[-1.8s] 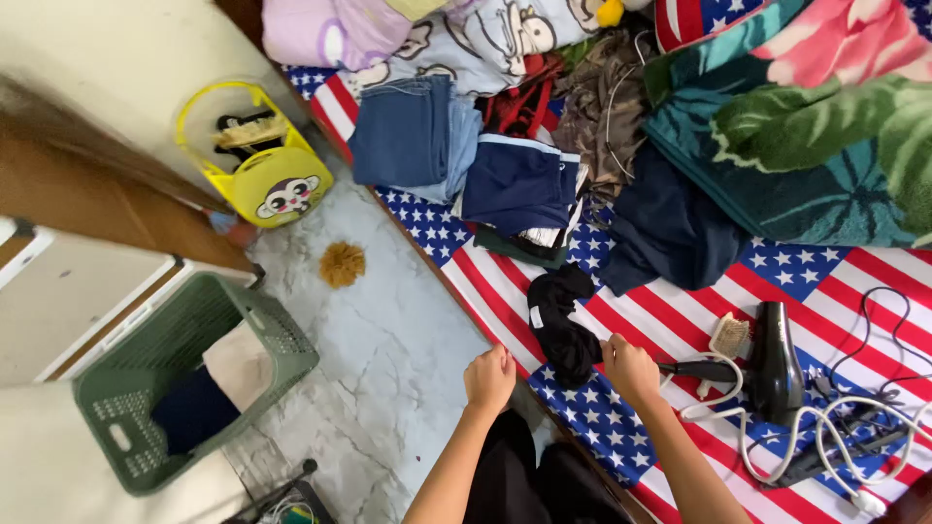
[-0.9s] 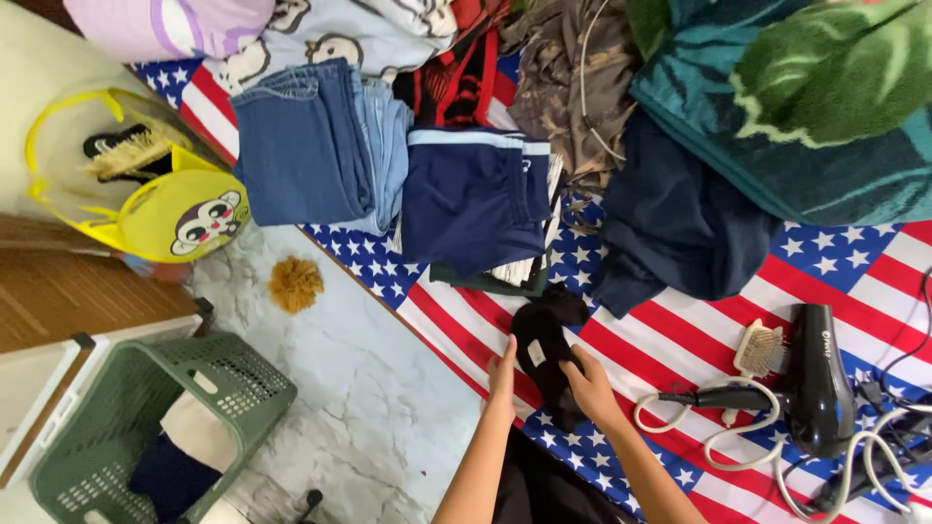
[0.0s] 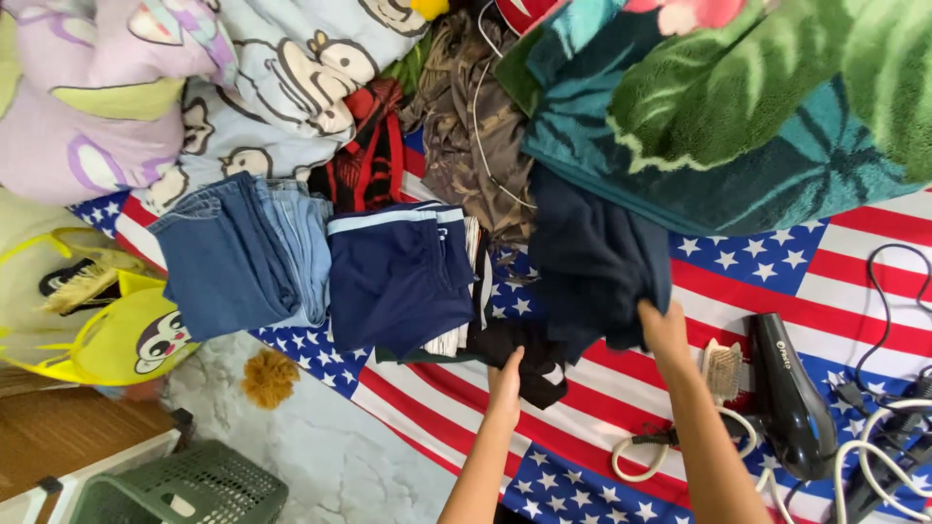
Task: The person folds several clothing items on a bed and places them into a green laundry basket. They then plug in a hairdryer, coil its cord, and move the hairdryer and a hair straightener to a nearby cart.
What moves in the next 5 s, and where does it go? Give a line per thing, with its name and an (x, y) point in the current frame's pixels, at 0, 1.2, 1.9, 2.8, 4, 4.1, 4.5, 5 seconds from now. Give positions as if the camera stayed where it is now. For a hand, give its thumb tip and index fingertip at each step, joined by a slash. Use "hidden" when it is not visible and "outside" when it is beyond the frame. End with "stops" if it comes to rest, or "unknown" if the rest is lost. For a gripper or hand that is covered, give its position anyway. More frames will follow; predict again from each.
small black garment with white label: (526, 358) hidden outside outside outside outside outside hidden
loose dark blue garment: (600, 262) outside (256, 479) outside (113, 296) stops
fluffy orange cloth: (269, 377) (269, 377) (269, 377) (269, 377) (269, 377) (268, 432) (267, 429) (86, 362)
left hand: (520, 349)/(511, 338) outside outside outside (152, 477)/(151, 473) (170, 477)/(165, 472) (157, 474)/(162, 461) outside
right hand: (642, 303)/(637, 311) outside (214, 519)/(205, 483) outside (171, 444)/(175, 428) (179, 451)/(177, 430) (181, 449)/(187, 441) outside/(6, 386)

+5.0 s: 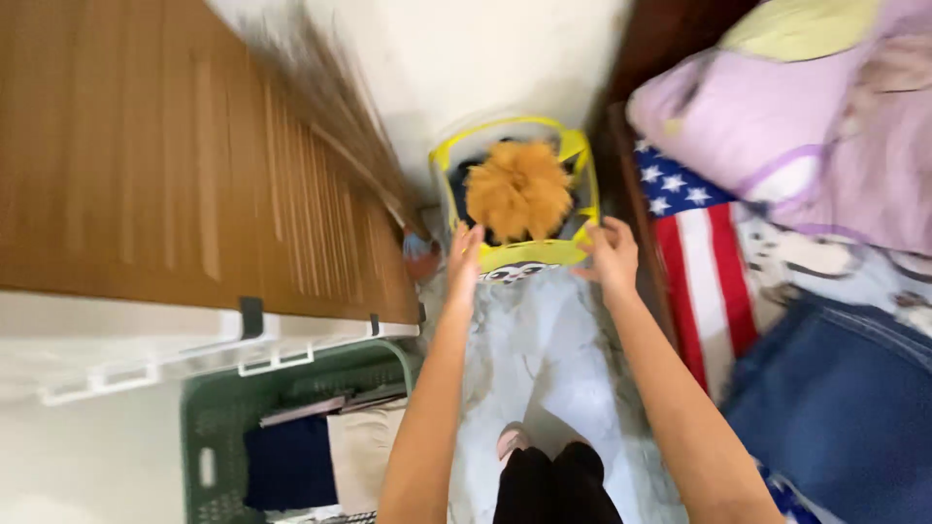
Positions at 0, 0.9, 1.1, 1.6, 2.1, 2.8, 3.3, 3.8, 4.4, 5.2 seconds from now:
fluffy orange cloth: (518, 189) (583, 143) stops
left hand: (482, 233)/(470, 224) outside outside outside outside outside outside outside/(919, 451) outside outside
right hand: (592, 224)/(603, 218) outside outside outside outside outside outside outside outside outside

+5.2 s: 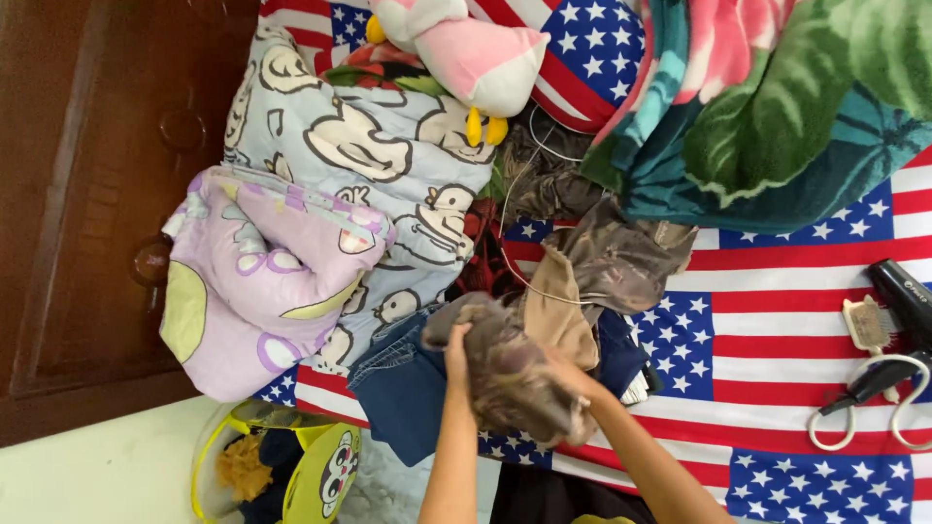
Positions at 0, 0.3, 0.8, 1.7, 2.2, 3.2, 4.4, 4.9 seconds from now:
brown patterned satin garment: (539, 335) (519, 332) (535, 313) (554, 306) (549, 277) (512, 316) (391, 403) (326, 453)
white charger cable: (513, 269) (509, 275) (616, 223) (491, 290) stops
left hand: (464, 327)/(480, 321) (446, 325)/(459, 326) (505, 300)/(489, 302) (502, 288)/(489, 297) (544, 275)/(552, 290) (486, 354)/(472, 323) outside outside
right hand: (543, 349)/(528, 358) (545, 306)/(552, 294) (651, 225)/(656, 232) (565, 235)/(563, 232) (543, 304)/(539, 301) (543, 355)/(531, 340) (359, 445)/(375, 441) (251, 509)/(259, 497)

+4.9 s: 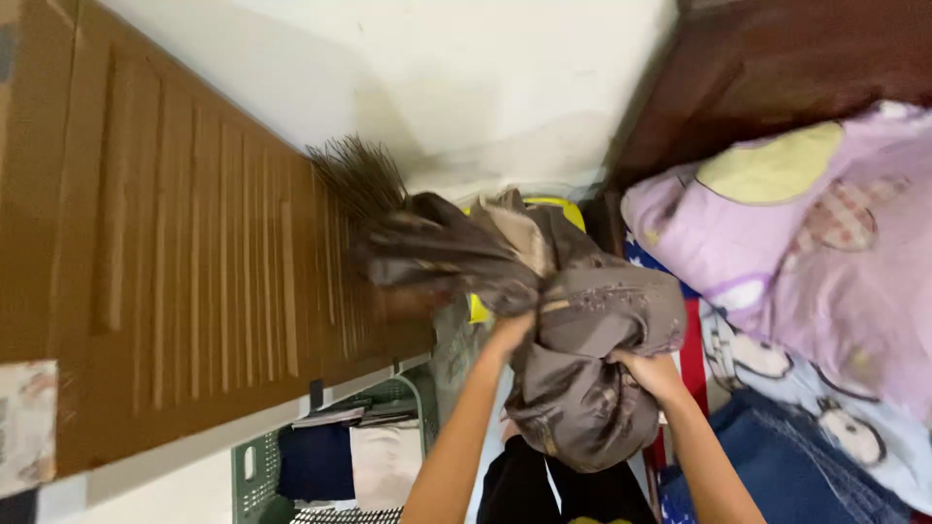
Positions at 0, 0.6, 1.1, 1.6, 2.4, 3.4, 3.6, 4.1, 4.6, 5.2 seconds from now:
brown patterned satin garment: (575, 335) (542, 303) (511, 242) stops
stack of folded blue jeans: (786, 469) (786, 469) (786, 469) (786, 469) (786, 469) (751, 490) (785, 499) (741, 490) (740, 488) (747, 492)
left hand: (533, 297)/(534, 299) (486, 277)/(488, 277) (448, 287)/(439, 249) (509, 331)/(506, 327) (650, 468)/(655, 458) (665, 480)/(642, 446) (699, 475)/(683, 440) (641, 449)/(628, 438) (660, 449)/(624, 430) (662, 443)/(643, 429)
right hand: (611, 353)/(609, 346) (553, 276)/(551, 281) (468, 270)/(466, 229) (567, 334)/(570, 323) outside (741, 513)/outside (766, 523)/outside outside (744, 523)/outside outside

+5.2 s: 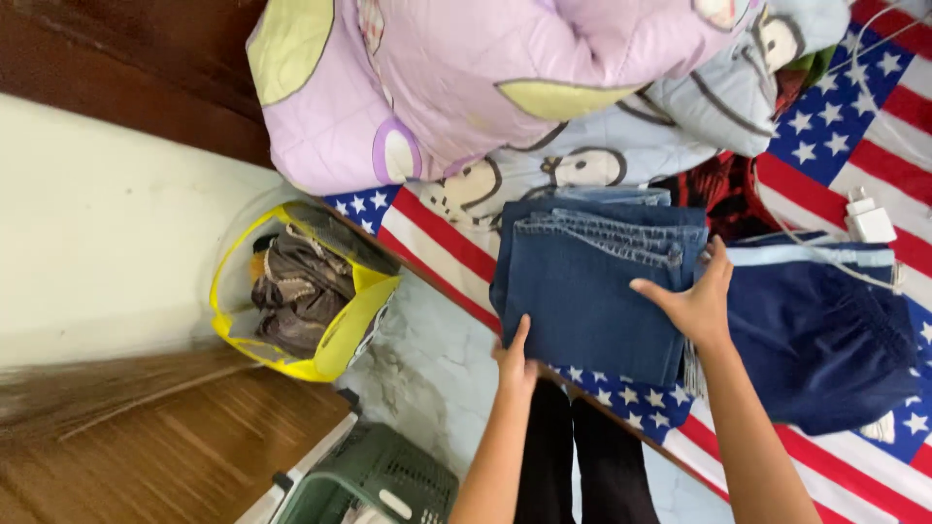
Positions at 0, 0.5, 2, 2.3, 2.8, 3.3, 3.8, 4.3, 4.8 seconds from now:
stack of folded blue jeans: (597, 287) (583, 288) (489, 447) outside outside outside outside outside outside
left hand: (525, 320)/(516, 314) (534, 326)/(545, 325) outside outside outside outside outside outside outside
right hand: (641, 284)/(718, 241) (662, 191)/(643, 216) (445, 409)/(452, 417) outside outside outside outside outside outside

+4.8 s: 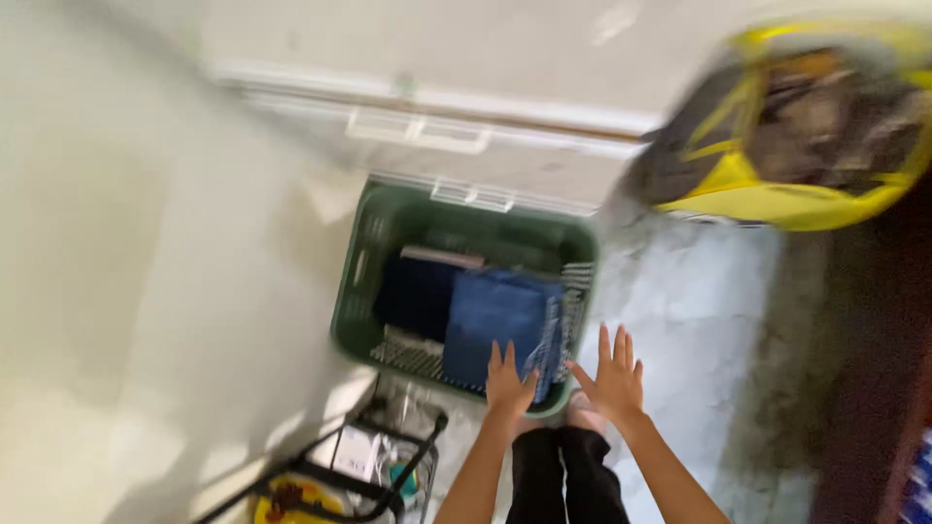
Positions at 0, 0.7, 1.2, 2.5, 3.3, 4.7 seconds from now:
left hand: (537, 373)/(509, 341) outside outside outside outside outside
right hand: (566, 367)/(605, 323) outside outside outside outside outside

